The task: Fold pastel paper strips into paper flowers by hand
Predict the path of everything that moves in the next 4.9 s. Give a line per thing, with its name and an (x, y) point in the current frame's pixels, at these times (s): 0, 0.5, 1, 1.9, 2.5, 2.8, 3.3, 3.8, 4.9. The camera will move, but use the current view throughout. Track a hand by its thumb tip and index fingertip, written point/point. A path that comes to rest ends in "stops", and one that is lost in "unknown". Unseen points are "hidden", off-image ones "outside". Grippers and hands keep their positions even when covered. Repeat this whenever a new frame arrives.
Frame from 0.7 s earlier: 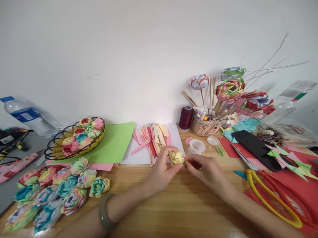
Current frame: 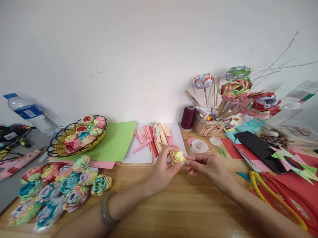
yellow and pink paper flower: (178, 157) (178, 156) (179, 158) (179, 159) (180, 159) (180, 159) (180, 160) (179, 164) (179, 172)
left hand: (182, 162)/(179, 152) (182, 162)/(179, 151) (184, 164)/(180, 153) (185, 165)/(181, 155) (183, 163)/(180, 155) (184, 162)/(179, 155) (185, 164)/(181, 156) (177, 151)/(184, 158) (177, 153)/(192, 169)
right hand: (184, 161)/(185, 166) (184, 160)/(184, 165) (184, 164)/(186, 167) (185, 166)/(186, 167) (184, 169)/(185, 169) (184, 169)/(185, 168) (181, 172)/(186, 169) (188, 157)/(184, 159) (183, 161)/(185, 164)

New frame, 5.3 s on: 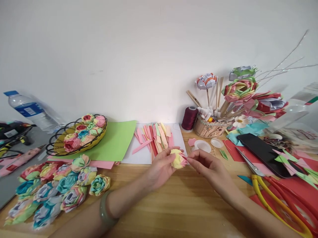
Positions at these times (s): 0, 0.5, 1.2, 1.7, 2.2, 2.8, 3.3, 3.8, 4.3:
thin needle with thread: (187, 157) (191, 159) (188, 162) stops
left hand: (177, 154)/(179, 148) (175, 154)/(183, 143) (187, 171)/(184, 153) (187, 170)/(185, 156) (185, 169)/(180, 151) (183, 170)/(182, 157) (182, 167)/(182, 146) (185, 171)/(185, 155) (184, 169)/(182, 154)
right hand: (187, 157)/(189, 161) (189, 161)/(189, 157) (187, 164)/(188, 165) (189, 162)/(193, 169) (188, 164)/(191, 171) (190, 165)/(188, 170) (188, 164)/(184, 165) (189, 166)/(189, 172) (187, 164)/(186, 167)

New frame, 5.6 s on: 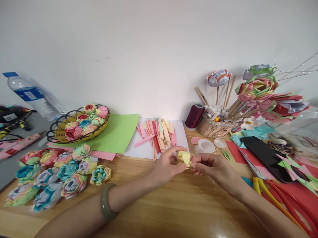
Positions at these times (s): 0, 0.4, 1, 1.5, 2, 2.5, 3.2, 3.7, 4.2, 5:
left hand: (188, 167)/(187, 152) (189, 166)/(187, 152) (188, 165)/(186, 151) (188, 166)/(185, 152) (186, 165)/(184, 152) (187, 167)/(185, 154) (193, 170)/(188, 155) (193, 171)/(187, 155) (193, 171)/(190, 156) (191, 164)/(186, 153)
right hand: (190, 165)/(191, 167) (192, 163)/(190, 167) (190, 161)/(187, 163) (189, 162)/(189, 167) (188, 164)/(186, 163) (189, 163)/(189, 168) (191, 166)/(195, 171) (191, 166)/(194, 169) (192, 169)/(196, 172) (190, 165)/(190, 168)

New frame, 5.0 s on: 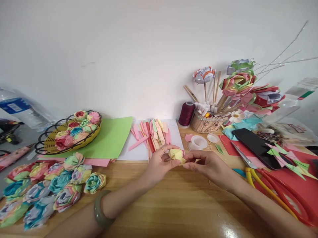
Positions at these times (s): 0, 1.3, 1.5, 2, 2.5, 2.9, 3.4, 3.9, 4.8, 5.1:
thin needle with thread: hidden (185, 161) (185, 161) (188, 152) (185, 158) (184, 159) (191, 152) (189, 155) (187, 158) (187, 159)
left hand: (184, 162)/(179, 151) (182, 161)/(177, 150) (182, 162)/(178, 150) (178, 156)/(175, 143) (185, 165)/(179, 148) (183, 160)/(176, 147) (175, 152)/(175, 142) (170, 143)/(182, 140) (186, 161)/(182, 146) (186, 162)/(182, 147)
right hand: (183, 162)/(183, 166) (183, 161)/(184, 163) (186, 161)/(184, 163) (191, 157)/(189, 155) (187, 159)/(187, 160) (187, 165)/(184, 161) (192, 157)/(194, 145) (188, 163)/(189, 149) (190, 159)/(186, 161) (190, 160)/(187, 161)

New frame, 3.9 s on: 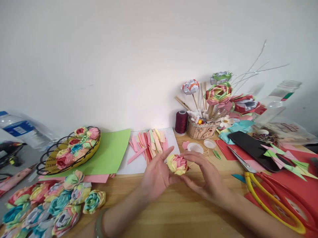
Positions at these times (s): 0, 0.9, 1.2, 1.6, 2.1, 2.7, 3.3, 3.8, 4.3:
left hand: (165, 153)/(177, 149) (182, 170)/(178, 155) (182, 172)/(178, 156) (182, 172)/(177, 155) (181, 170)/(175, 151) (182, 170)/(175, 152) (181, 171)/(175, 153) (181, 170)/(175, 154) (179, 167)/(174, 153)
right hand: (184, 173)/(182, 158) (185, 168)/(181, 170) (185, 169)/(182, 170) (186, 167)/(183, 168) (187, 165)/(183, 167) (183, 167)/(182, 167) (182, 166)/(181, 167) (183, 167)/(181, 170) (182, 165)/(179, 168)

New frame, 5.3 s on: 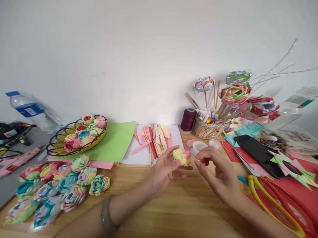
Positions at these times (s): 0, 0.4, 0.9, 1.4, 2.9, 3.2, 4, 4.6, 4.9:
thin needle with thread: (193, 157) (196, 158) (187, 158) (189, 158) (188, 161) (188, 162) (188, 162) (189, 162) (188, 159)
left hand: (181, 160)/(180, 149) (181, 161)/(181, 147) (186, 167)/(179, 147) (183, 164)/(180, 148) stops
right hand: (197, 159)/(196, 160) (200, 162)/(197, 163) (189, 160)/(187, 157) (187, 159)/(188, 161) (189, 164)/(187, 168) (190, 164)/(189, 169) (189, 164)/(190, 171) (189, 163)/(190, 171) (189, 161)/(187, 162)

